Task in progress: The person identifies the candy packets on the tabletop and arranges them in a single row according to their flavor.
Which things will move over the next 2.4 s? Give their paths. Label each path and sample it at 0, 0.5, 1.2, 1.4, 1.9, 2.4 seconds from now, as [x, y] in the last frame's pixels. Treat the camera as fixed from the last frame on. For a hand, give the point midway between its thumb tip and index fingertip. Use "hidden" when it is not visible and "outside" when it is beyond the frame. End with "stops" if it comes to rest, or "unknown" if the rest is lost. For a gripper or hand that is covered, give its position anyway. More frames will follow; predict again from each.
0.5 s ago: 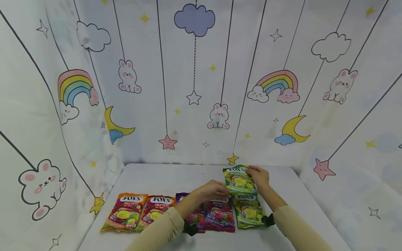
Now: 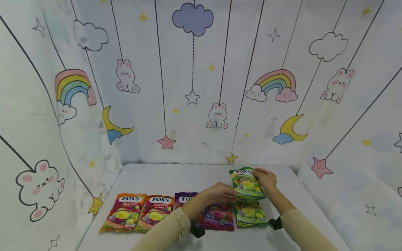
green Fox's candy packet: [247, 184] [255, 188] [269, 197] [272, 199] [275, 204] [275, 205]
left hand: [239, 195] [250, 202] [264, 210] [268, 211] [276, 213] [273, 216]
right hand: [256, 171] [265, 175] [279, 184] [281, 186] [286, 190] [285, 192]

